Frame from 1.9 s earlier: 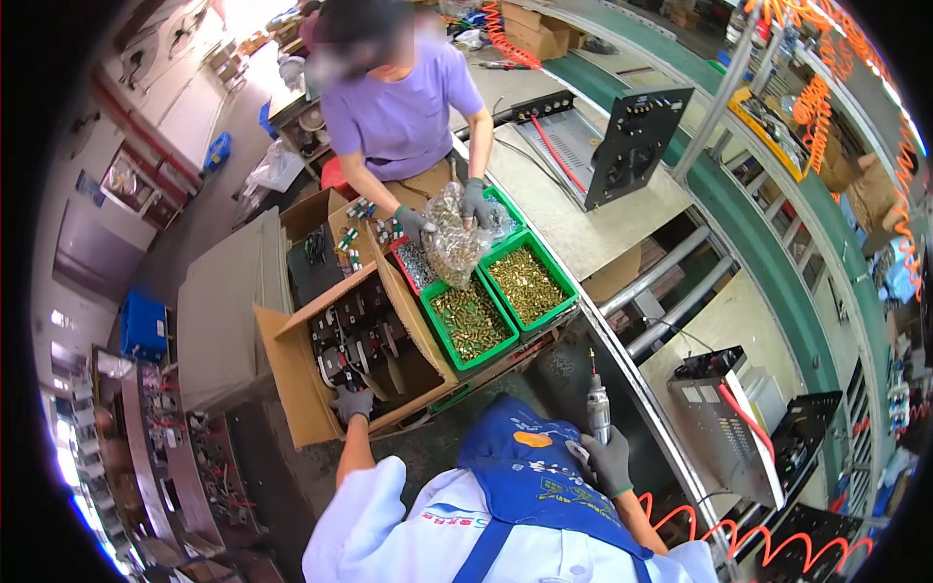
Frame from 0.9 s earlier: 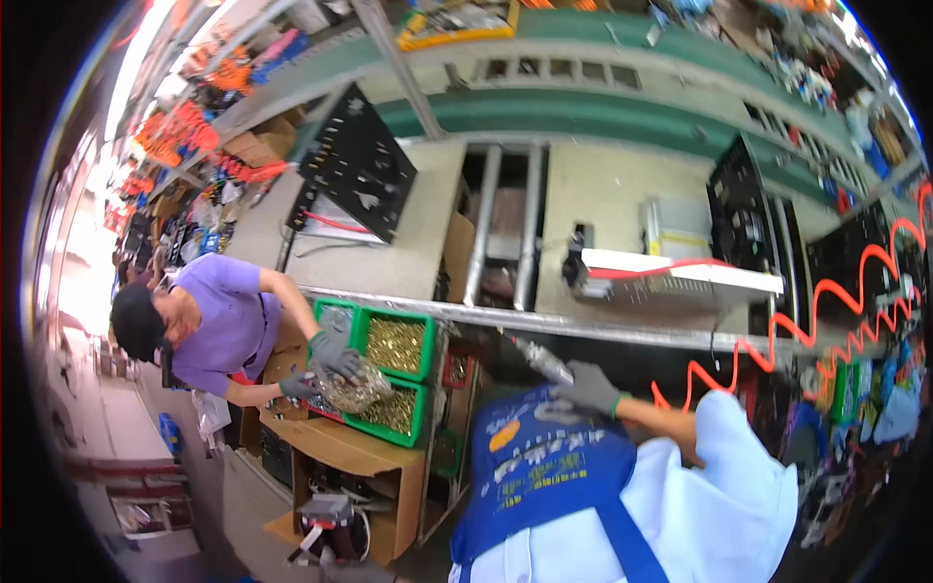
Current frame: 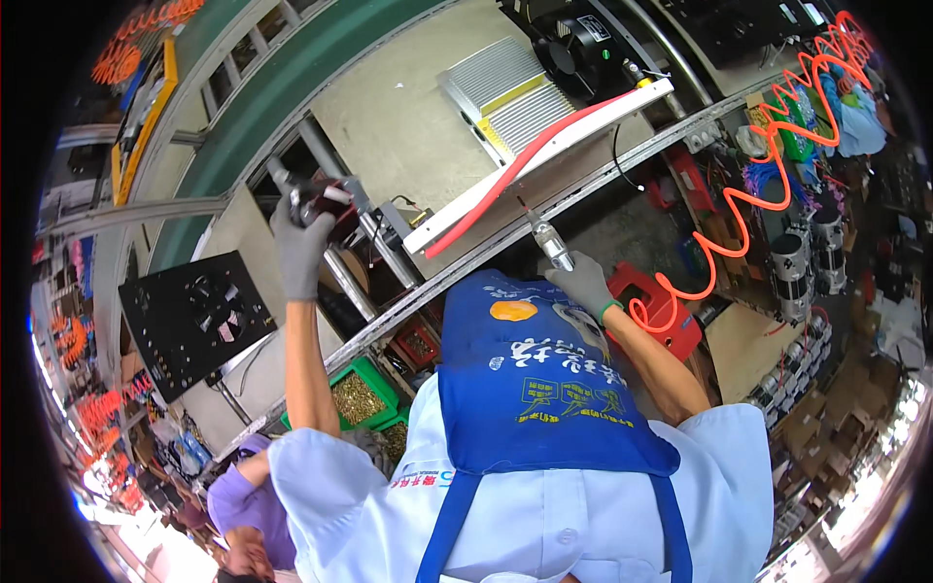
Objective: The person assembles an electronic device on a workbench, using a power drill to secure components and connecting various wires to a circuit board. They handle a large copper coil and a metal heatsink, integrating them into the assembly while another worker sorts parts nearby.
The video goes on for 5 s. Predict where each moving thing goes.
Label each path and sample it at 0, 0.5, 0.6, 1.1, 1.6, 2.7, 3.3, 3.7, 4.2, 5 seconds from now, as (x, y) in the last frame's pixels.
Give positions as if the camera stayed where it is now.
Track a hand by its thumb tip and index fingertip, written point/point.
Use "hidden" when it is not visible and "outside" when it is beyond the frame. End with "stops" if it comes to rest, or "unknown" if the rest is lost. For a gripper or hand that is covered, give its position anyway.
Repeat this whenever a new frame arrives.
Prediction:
silver pneumatic screwdriver: (553, 246) (549, 252) (550, 257) (550, 263) (556, 258) (550, 260) (551, 261) (550, 265) (546, 261) (552, 269)
copper coil transformer: (321, 201) (447, 162) (449, 170) (410, 159) (422, 155) (418, 143) (416, 143) (421, 140) (412, 142) (421, 166)
left hand: (326, 216)/(304, 194) (444, 174)/(455, 140) (438, 185)/(458, 156) (394, 157)/(400, 131) (404, 160)/(398, 137) (391, 104)/(376, 107) (405, 109)/(403, 110) (427, 94)/(426, 96) (419, 99)/(428, 75) (412, 180)/(436, 149)
right hand: (550, 273)/(565, 268) (543, 277)/(560, 273) stops

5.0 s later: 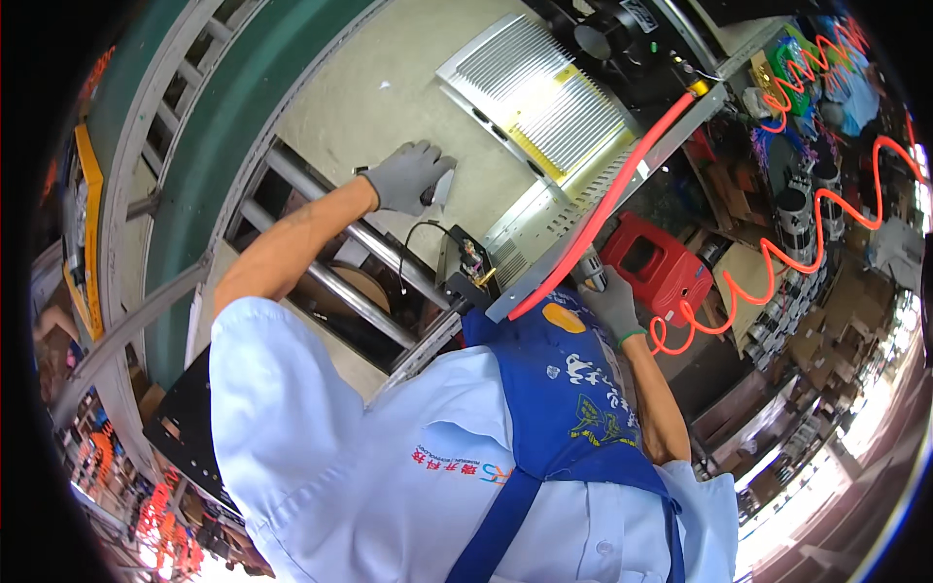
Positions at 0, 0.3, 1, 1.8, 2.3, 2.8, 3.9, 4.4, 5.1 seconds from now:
silver pneumatic screwdriver: (593, 271) (596, 263) (608, 257) (607, 253) (594, 236) (590, 231) (552, 263) (550, 272) (575, 290)
copper coil transformer: (434, 187) (437, 178) (532, 188) (537, 193) (512, 191) stops
left hand: (426, 202)/(446, 162) (434, 187)/(444, 147) (516, 194)/(545, 177) (518, 194)/(546, 180) (451, 166)/(439, 131) (452, 375)/(440, 377) (457, 413)/(445, 417) (458, 433)/(455, 429) (472, 361)/(469, 349)
right hand: (584, 286)/(595, 279) (589, 281)/(601, 275) (602, 268)/(616, 260) (599, 264)/(612, 255) (590, 258)/(601, 248) (597, 253)/(602, 245) (566, 283)/(574, 271) (566, 290)/(575, 279) (593, 315)/(596, 292)

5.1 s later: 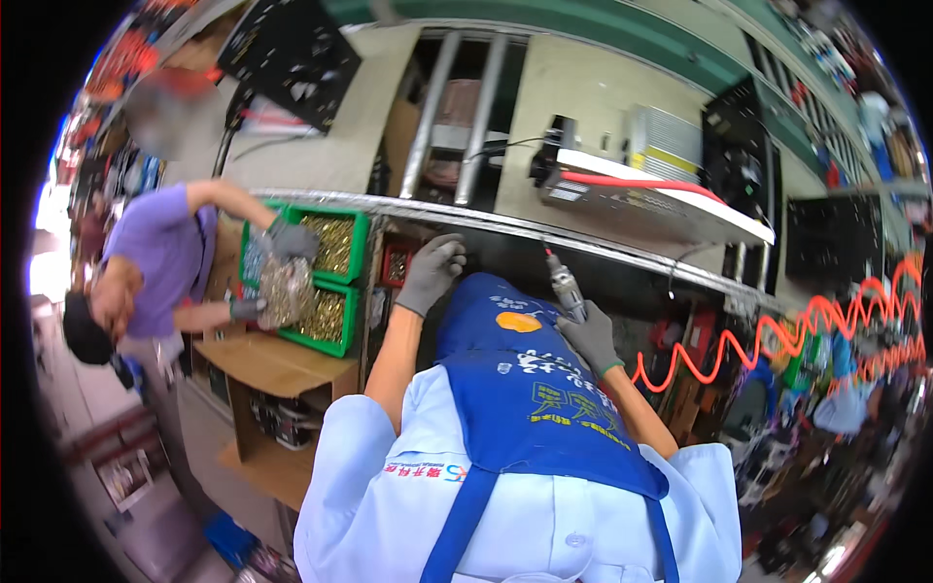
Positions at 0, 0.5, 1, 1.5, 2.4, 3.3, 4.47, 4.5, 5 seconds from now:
silver pneumatic screwdriver: (567, 290) (583, 304) (585, 276) (581, 277) (570, 302) (578, 285) (574, 282) (573, 280) (569, 272)
left hand: (450, 245)/(458, 238) (565, 234)/(569, 247) (551, 219)/(549, 239) (566, 144)/(560, 150) (599, 176)/(590, 196) (493, 153)/(497, 160) (576, 231)/(575, 237) (575, 230)/(575, 237) (523, 224)/(527, 226)
right hand: (561, 319)/(575, 313) (573, 333)/(589, 327) (574, 297)/(584, 301) (568, 289)/(577, 297) (556, 295)/(564, 303) (562, 298)/(572, 304) (562, 302)/(570, 308) (562, 299)/(569, 306) (558, 284)/(564, 292)

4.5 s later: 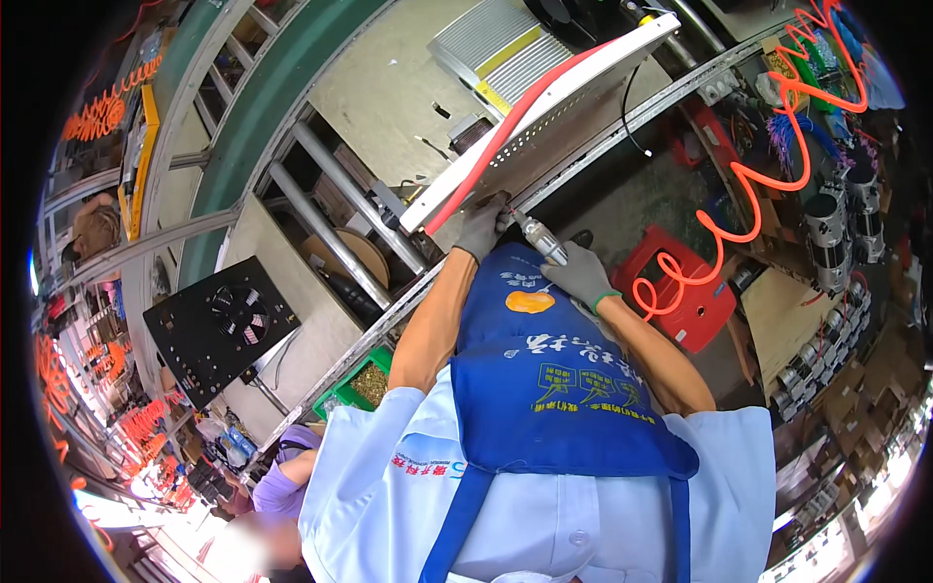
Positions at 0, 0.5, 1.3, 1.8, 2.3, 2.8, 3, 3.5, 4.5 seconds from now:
silver pneumatic screwdriver: (542, 242) (535, 234) (535, 236) (533, 233) (524, 233) (558, 245) (573, 246) (573, 229) (551, 210)
left hand: (504, 197)/(511, 199) (465, 237)/(471, 232) (453, 146)/(463, 153) (446, 153)/(456, 157) (391, 183)/(400, 174) (483, 207)/(495, 209) (514, 195)/(523, 201) (529, 176)/(534, 183) (520, 169)/(526, 172)
right hand: (547, 271)/(562, 261) (534, 258)/(549, 251) (536, 258)/(551, 248) (534, 255)/(548, 243) (524, 254)/(538, 245) (564, 272)/(576, 259) (580, 274)/(592, 263) (579, 254)/(590, 248) (551, 230)/(564, 225)

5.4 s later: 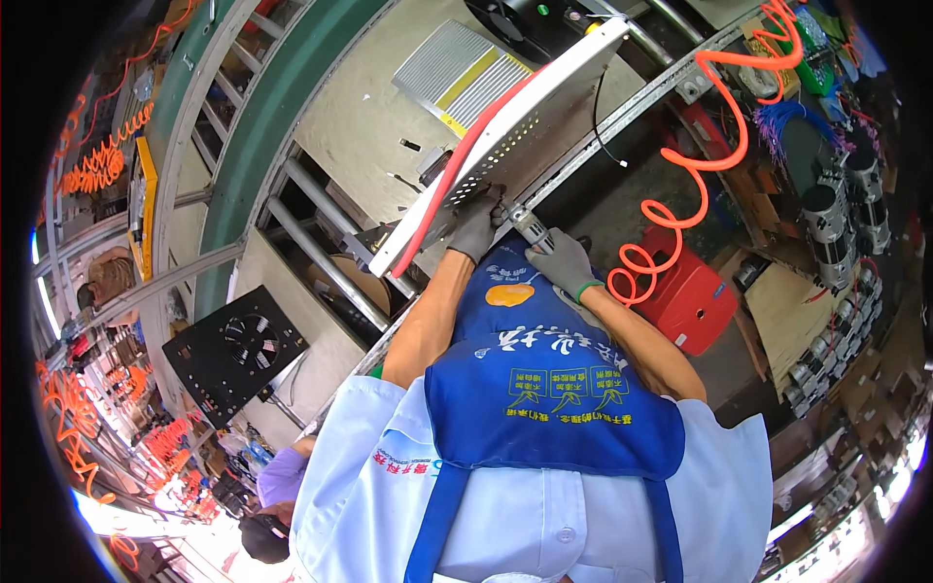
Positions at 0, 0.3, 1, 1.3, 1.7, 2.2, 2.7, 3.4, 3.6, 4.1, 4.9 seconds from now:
silver pneumatic screwdriver: (531, 229) (535, 230) (518, 255) (509, 252) (510, 256) (509, 253) (512, 258) (510, 255) (510, 256) (511, 256) (695, 151)
left hand: (502, 188)/(505, 191) (501, 186)/(509, 187) (478, 218)/(487, 216) (472, 215)/(477, 217) (475, 214)/(473, 222) (476, 214)/(481, 217) (481, 217)/(486, 221) (481, 216)/(483, 222) (482, 216)/(484, 221) (484, 217)/(480, 223) (471, 216)/(472, 211)
right hand: (531, 253)/(549, 246) (532, 251)/(548, 243) (517, 283)/(537, 267) (506, 279)/(527, 267) (507, 280)/(526, 270) (508, 276)/(524, 266) (509, 281)/(526, 271) (508, 275)/(526, 268) (508, 275)/(525, 267) (507, 279)/(526, 267) (695, 148)/(708, 158)

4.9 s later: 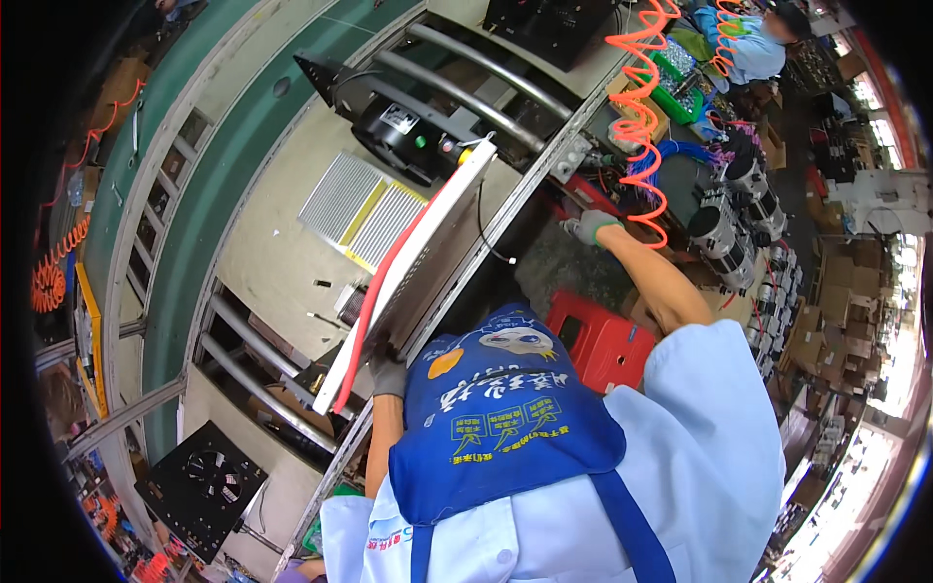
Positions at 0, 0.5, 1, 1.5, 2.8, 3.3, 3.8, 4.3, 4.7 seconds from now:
blue wire with pink terminals: hidden hidden hidden hidden (625, 174) (478, 282) (165, 224) (254, 321) (264, 314)
left hand: (385, 338)/(385, 333) (429, 309)/(436, 304) (520, 228)/(520, 231) (583, 215)/(578, 220) (605, 207)/(602, 213) (483, 338)/(471, 333) (200, 369)/(206, 360) (306, 351)/(314, 348) (303, 369)/(311, 363)
right hand: (571, 223)/(585, 226) (553, 196)/(553, 193) (636, 168)/(636, 175) (637, 163)/(638, 171) (617, 135)/(614, 131) (608, 126)/(609, 123) (647, 121)/(652, 121) (653, 106)/(646, 113) (324, 241)/(324, 239)

